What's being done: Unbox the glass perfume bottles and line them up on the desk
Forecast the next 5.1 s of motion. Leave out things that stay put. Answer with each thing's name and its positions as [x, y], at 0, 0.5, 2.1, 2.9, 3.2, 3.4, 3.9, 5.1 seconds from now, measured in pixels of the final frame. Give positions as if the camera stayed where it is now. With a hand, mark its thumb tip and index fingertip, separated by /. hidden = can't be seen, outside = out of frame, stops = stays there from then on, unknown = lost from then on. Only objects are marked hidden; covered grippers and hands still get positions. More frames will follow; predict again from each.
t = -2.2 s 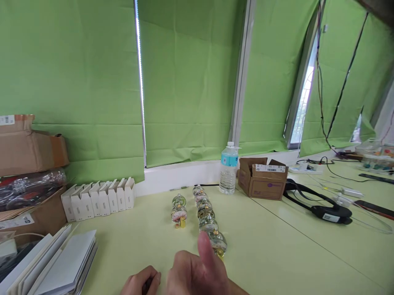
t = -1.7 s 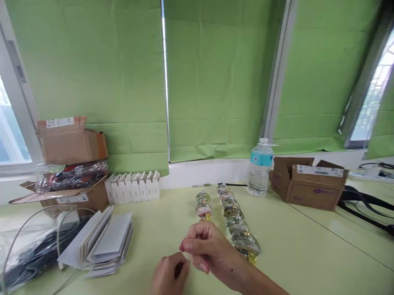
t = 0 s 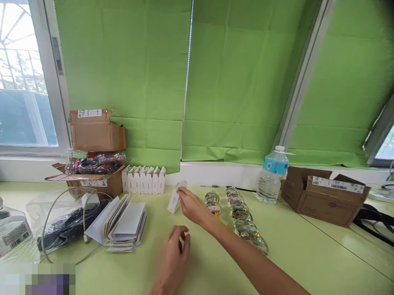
white perfume carton: [176, 197] [192, 219] [185, 218] [188, 218] stops
round glass perfume bottle with pink label: [214, 210] [214, 210] [212, 209] [209, 235] [207, 243] [203, 244] stops
small gold spray nozzle: hidden hidden hidden hidden [219, 219] [219, 219] hidden [208, 235]
left hand: [188, 236]/[190, 234] [190, 237]/[184, 227] [183, 229]/[172, 213] [201, 246]/[194, 233] [205, 250]/[199, 239] [204, 250]/[200, 246] [204, 251]/[198, 249] [204, 250]/[199, 252]
right hand: [182, 199]/[175, 194] [194, 250]/[182, 232] [213, 212]/[212, 207] [211, 238]/[210, 232] [210, 248]/[204, 240] [213, 244]/[203, 234] [216, 234]/[207, 220] [213, 232]/[206, 229]

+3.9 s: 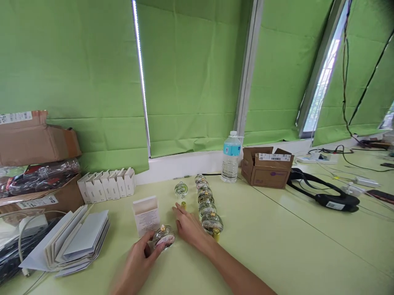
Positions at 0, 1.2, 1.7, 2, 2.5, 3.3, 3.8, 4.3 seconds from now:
right hand: [181, 222]/[174, 212] [167, 224]/[162, 223] [164, 226]/[157, 226] [164, 231]/[156, 227] [164, 233]/[156, 225] [179, 215]/[174, 205] [189, 220]/[182, 203] unknown

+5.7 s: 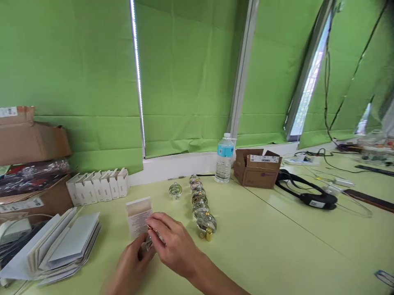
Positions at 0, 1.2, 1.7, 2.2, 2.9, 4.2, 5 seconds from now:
white perfume carton: [139, 217] [139, 217] [139, 217] [139, 217] [139, 217] [144, 216] [165, 228]
round glass perfume bottle with pink label: [148, 242] hidden hidden [161, 243] [155, 245] [157, 238] [187, 200]
gold perfume cap: hidden [183, 202] [179, 206] [163, 217] [160, 234] [161, 224] [197, 188]
right hand: [153, 233]/[143, 221] [179, 203]/[181, 199] [174, 208]/[177, 202] [162, 224]/[161, 214] [156, 235]/[156, 237] [158, 238]/[161, 235] [190, 193]/[190, 190]

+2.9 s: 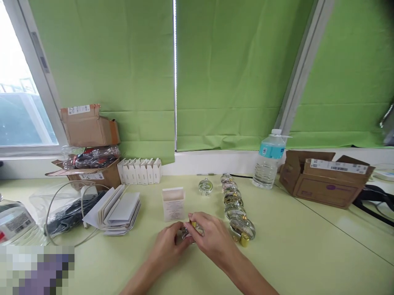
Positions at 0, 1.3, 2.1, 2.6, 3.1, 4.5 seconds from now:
white perfume carton: [174, 204] [177, 204] [199, 220] [187, 212] [186, 209] [183, 209]
round glass perfume bottle with pink label: [187, 233] [191, 228] [223, 198] [213, 208] [211, 217] [211, 216]
gold perfume cap: [194, 225] [194, 216] [236, 188] [220, 198] [214, 207] [212, 206]
left hand: [190, 237]/[188, 236] [176, 215]/[172, 205] [193, 229]/[191, 219] [181, 221]/[180, 210] [179, 221]/[177, 207] [115, 224]/[121, 208]
right hand: [189, 224]/[189, 226] [191, 227]/[194, 225] [228, 192]/[226, 189] [216, 205]/[219, 205] [213, 215]/[216, 215] [193, 241]/[184, 230]

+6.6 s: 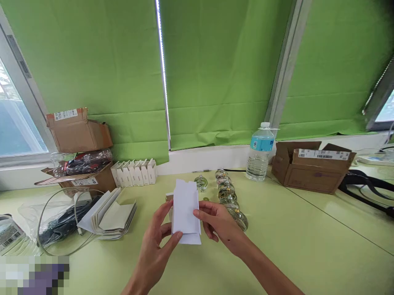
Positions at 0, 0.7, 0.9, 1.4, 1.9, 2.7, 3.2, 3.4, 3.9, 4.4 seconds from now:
white perfume carton: [169, 199] [169, 199] [169, 199] [191, 229] [197, 228] [195, 225] [194, 224] [192, 222] [191, 219] [181, 214]
white folded cardboard insert: [186, 211] [193, 203] [191, 204] [191, 204] [198, 199] [194, 212] [191, 211] [191, 214] [191, 216] [179, 200]
left hand: [180, 231]/[170, 203] [172, 217]/[169, 201] [178, 221]/[174, 204] [185, 224]/[185, 210] [187, 228]/[185, 212] [186, 227]/[185, 213] [184, 227]/[183, 213] [183, 227]/[183, 213] [180, 225]/[178, 212] [173, 218]/[170, 206]
right hand: [196, 210]/[193, 212] [199, 204]/[197, 201] [197, 205]/[196, 202] [196, 206]/[195, 203] [203, 201]/[202, 196] [203, 204]/[199, 203] [200, 214]/[198, 209] [200, 215]/[198, 211] [195, 229]/[193, 226] [206, 211]/[210, 193]

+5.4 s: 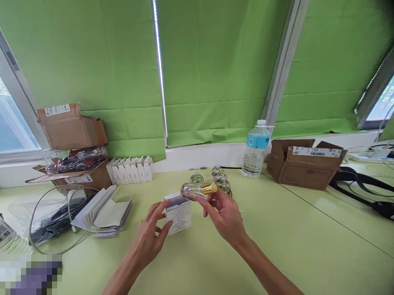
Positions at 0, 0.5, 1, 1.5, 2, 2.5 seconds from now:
round glass perfume bottle with pink label: [193, 192] [182, 210] [183, 217] [182, 219] stops
gold perfume cap: [209, 188] [193, 205] [184, 214] [185, 217] [187, 217] hidden
left hand: [170, 222]/[170, 202] [172, 227]/[172, 204] [173, 229]/[176, 208] stops
right hand: [201, 199]/[204, 199] [193, 214]/[186, 201] [191, 226]/[183, 213] [188, 226]/[180, 215] [186, 222]/[182, 213] [185, 221]/[177, 220]

